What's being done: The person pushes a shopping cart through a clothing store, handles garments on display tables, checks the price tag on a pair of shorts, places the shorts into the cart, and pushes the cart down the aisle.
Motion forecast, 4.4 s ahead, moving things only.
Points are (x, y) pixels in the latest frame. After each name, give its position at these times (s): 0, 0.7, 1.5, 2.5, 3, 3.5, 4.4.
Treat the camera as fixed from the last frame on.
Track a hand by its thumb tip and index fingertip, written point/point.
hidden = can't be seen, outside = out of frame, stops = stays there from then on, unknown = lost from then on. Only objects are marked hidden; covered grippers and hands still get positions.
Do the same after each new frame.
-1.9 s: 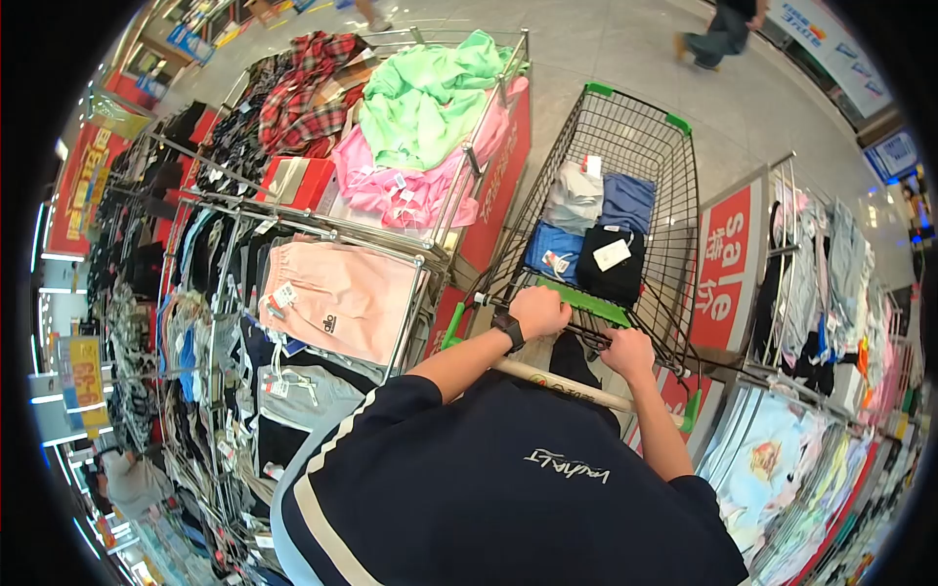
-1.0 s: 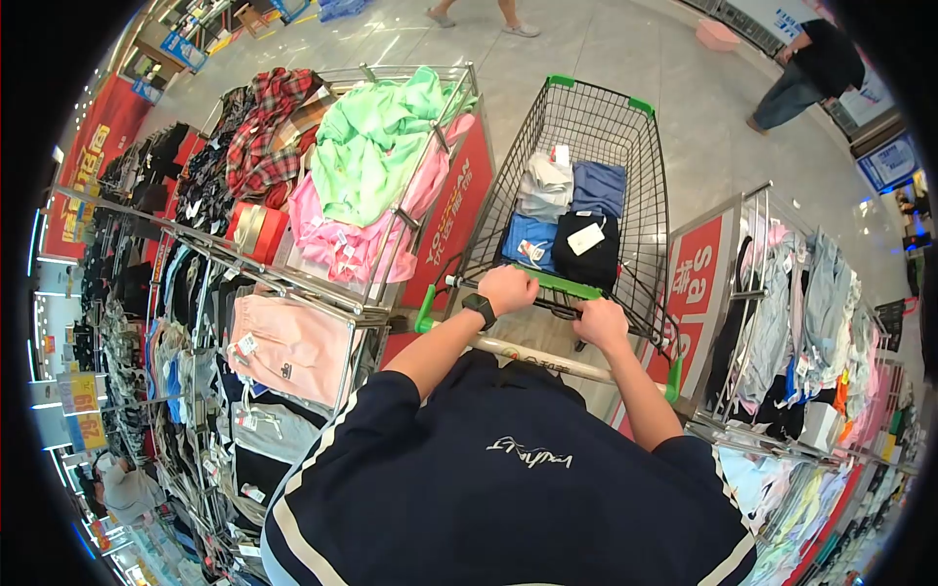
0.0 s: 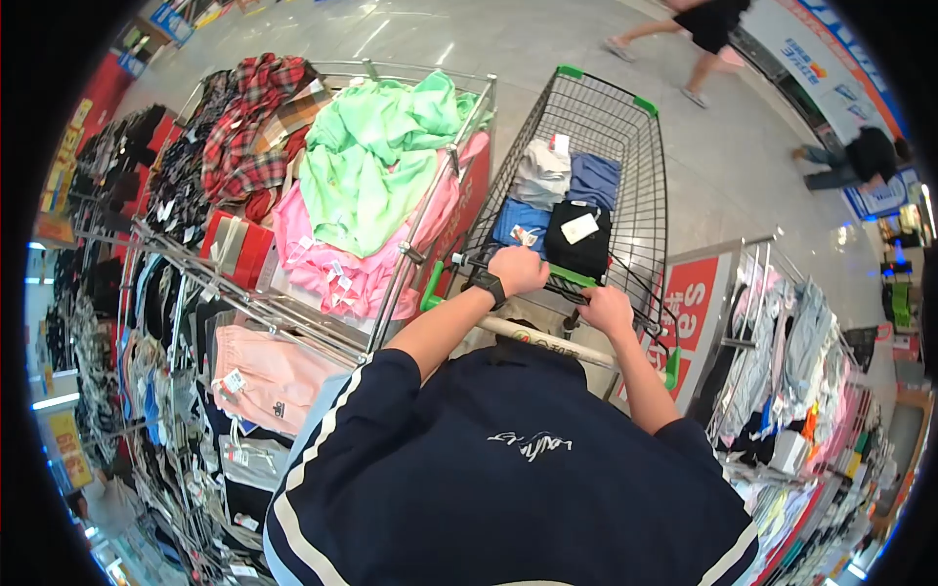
black wire shopping cart with green trim: (575, 205) (565, 188) (576, 185) (566, 168) stops
light lime-green T-shirt: (356, 202) (356, 202) (339, 203) (350, 227) (351, 217) (313, 199) (341, 212)
left hand: (546, 266)/(527, 272) (417, 223)/(422, 225) (352, 236)/(353, 240) (353, 282)/(348, 289) (359, 289)/(354, 284) (343, 243)/(342, 232) (293, 266)/(286, 260)
right hand: (583, 308)/(586, 302) (587, 278)/(593, 274) (471, 245)/(467, 236) (371, 181)/(372, 167) (376, 148)/(389, 122) (381, 165)/(392, 139) (360, 115)/(372, 94)

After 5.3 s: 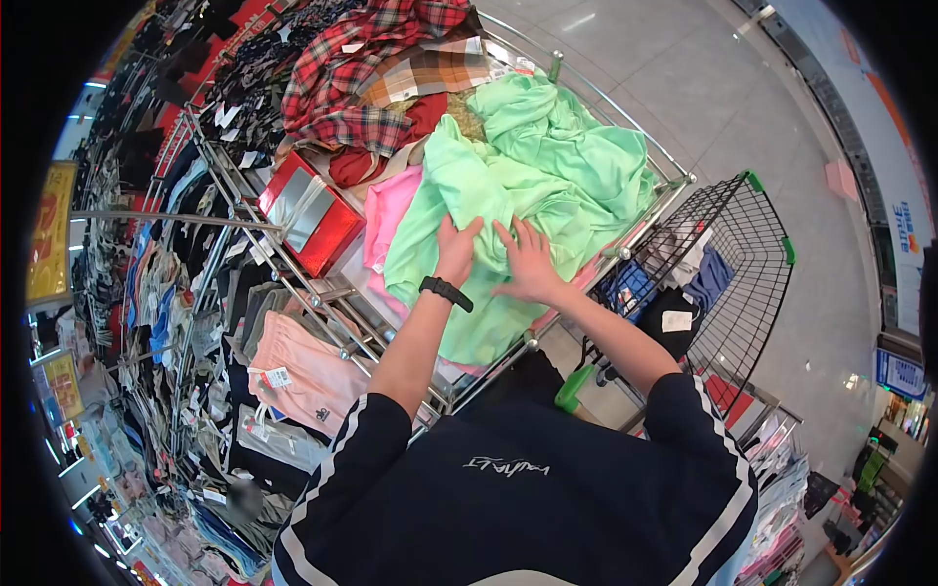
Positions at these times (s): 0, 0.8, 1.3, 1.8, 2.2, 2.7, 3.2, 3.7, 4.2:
mint-green T-shirt: (539, 179) (546, 165) (549, 164) (529, 210) (523, 212) (526, 217) (524, 203) (542, 165) (567, 142)
left hand: (479, 219)/(468, 205) (494, 194)/(498, 179) (518, 216)/(549, 173) (430, 281)/(441, 274) (421, 286)/(434, 274) (421, 276)/(441, 264) (434, 266)/(446, 255) (444, 126)/(449, 121) (534, 112)/(520, 76)
right hand: (502, 272)/(498, 226) (536, 201)/(541, 179) (560, 202)/(533, 175) (529, 312)/(509, 299) (517, 317)/(512, 302) (520, 314)/(520, 299) (524, 285)/(524, 264) (605, 158)/(613, 147) (607, 117)/(626, 89)

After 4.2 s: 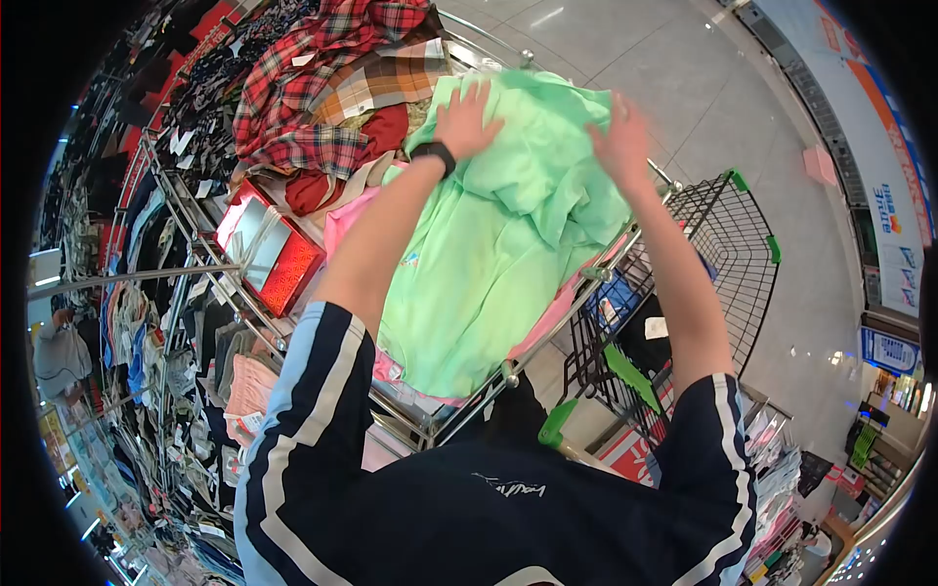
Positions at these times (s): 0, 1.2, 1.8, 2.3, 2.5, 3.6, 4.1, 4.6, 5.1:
light lime-green T-shirt: (469, 293) (469, 293) (437, 294) (437, 316) (428, 335) (597, 359) stops
mint-green T-shirt: (539, 154) (510, 161) (510, 161) (510, 161) (510, 161) (523, 155) (539, 174) (515, 185) (537, 169)
left hand: (501, 122)/(485, 82) (434, 375)/(412, 338) (413, 360)/(391, 357) (446, 358)/(433, 342) (406, 358)/(390, 338) (449, 277)/(435, 265) (476, 208)/(472, 200) (432, 217)/(440, 208) (508, 152)/(522, 149)
right hand: (585, 124)/(606, 92) (544, 207)/(568, 165) (547, 255)/(559, 204) unknown

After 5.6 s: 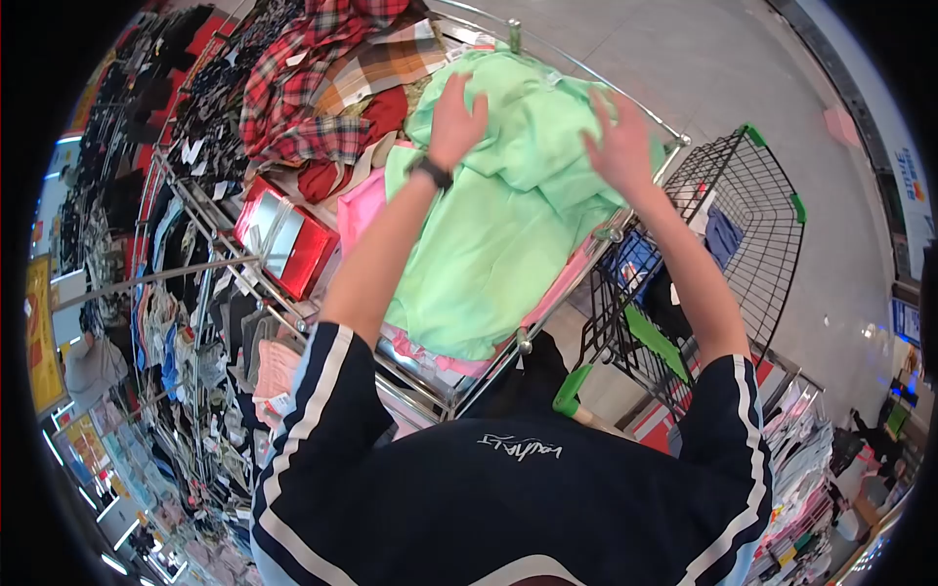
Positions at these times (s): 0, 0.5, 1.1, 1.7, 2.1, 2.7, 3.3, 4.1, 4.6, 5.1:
light lime-green T-shirt: (469, 264) (456, 257) (410, 286) (450, 268) (436, 269) (455, 267) (430, 266) (445, 258) stops
left hand: (485, 96)/(470, 74) (427, 339)/(405, 327) (428, 342)/(415, 319) (420, 247)/(439, 231) (375, 245)/(388, 228) (378, 237)/(382, 214) (359, 285)/(355, 275) (358, 296)/(339, 289) (443, 323)/(421, 293) (448, 344)/(425, 312)
right hand: (582, 134)/(595, 90) (544, 193)/(530, 151) (494, 270)/(480, 246) (471, 345)/(443, 331) (474, 349)/(450, 335) (485, 290)/(468, 273) (435, 357)/(430, 348) (469, 375)/(456, 353) (459, 388)/(469, 369) (465, 384)/(488, 376)

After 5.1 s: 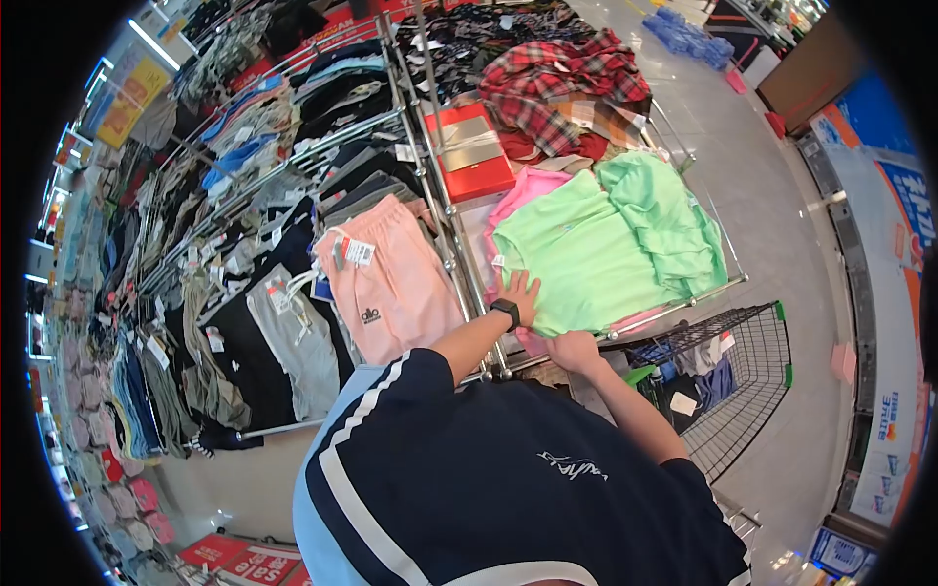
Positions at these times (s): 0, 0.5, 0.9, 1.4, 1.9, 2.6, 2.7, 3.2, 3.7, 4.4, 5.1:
black wire shopping cart with green trim: (703, 381) (703, 381) (703, 381) (701, 391) (685, 399) (680, 394) (679, 396) (659, 412) (627, 429) (574, 457) (505, 466)
left hand: (536, 314)/(534, 281) (553, 371)/(543, 345) (557, 375)/(541, 362) (661, 448)/(665, 436) (645, 465)/(647, 447) (627, 469)/(618, 453) (623, 473)/(613, 454) (569, 483)/(568, 472) (499, 514)/(498, 502) (409, 535)/(408, 525) (322, 534)/(325, 520)
right hand: (547, 342)/(562, 351) (555, 349)/(554, 346) (634, 432)/(658, 410) (622, 459)/(633, 450) (641, 504)/(649, 491) (622, 519)/(632, 516) (618, 518)/(628, 515) (582, 536)/(587, 535) (524, 561)/(530, 559) (441, 580)/(448, 577) (354, 564)/(362, 566)

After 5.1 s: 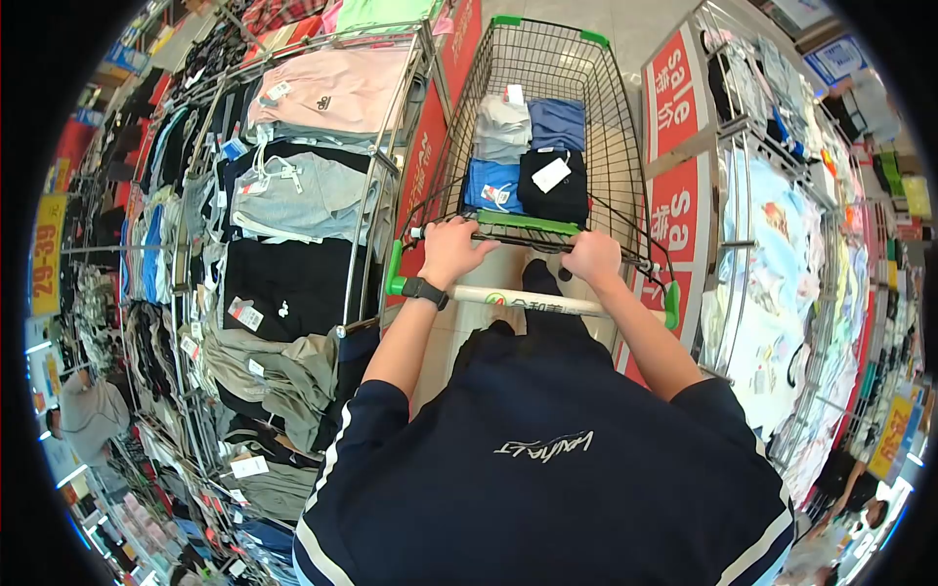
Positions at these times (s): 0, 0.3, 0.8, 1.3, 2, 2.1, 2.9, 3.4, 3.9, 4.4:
black wire shopping cart with green trim: (539, 144) (535, 148) (533, 190) (539, 273) (493, 326) (490, 326) (485, 327) (487, 325) (489, 312) (484, 305)
left hand: (494, 248)/(476, 233) (494, 240)/(472, 242) (477, 250)/(469, 258) (471, 349)/(461, 341) (452, 411)/(438, 404) (445, 404)/(427, 388) (444, 389)/(433, 377) (442, 386)/(435, 383) stops
right hand: (567, 256)/(575, 251) (568, 260)/(573, 255) (567, 272)/(571, 267) (563, 359)/(567, 351) (534, 414)/(541, 407) (527, 412)/(534, 403) (524, 398)/(531, 389) stops

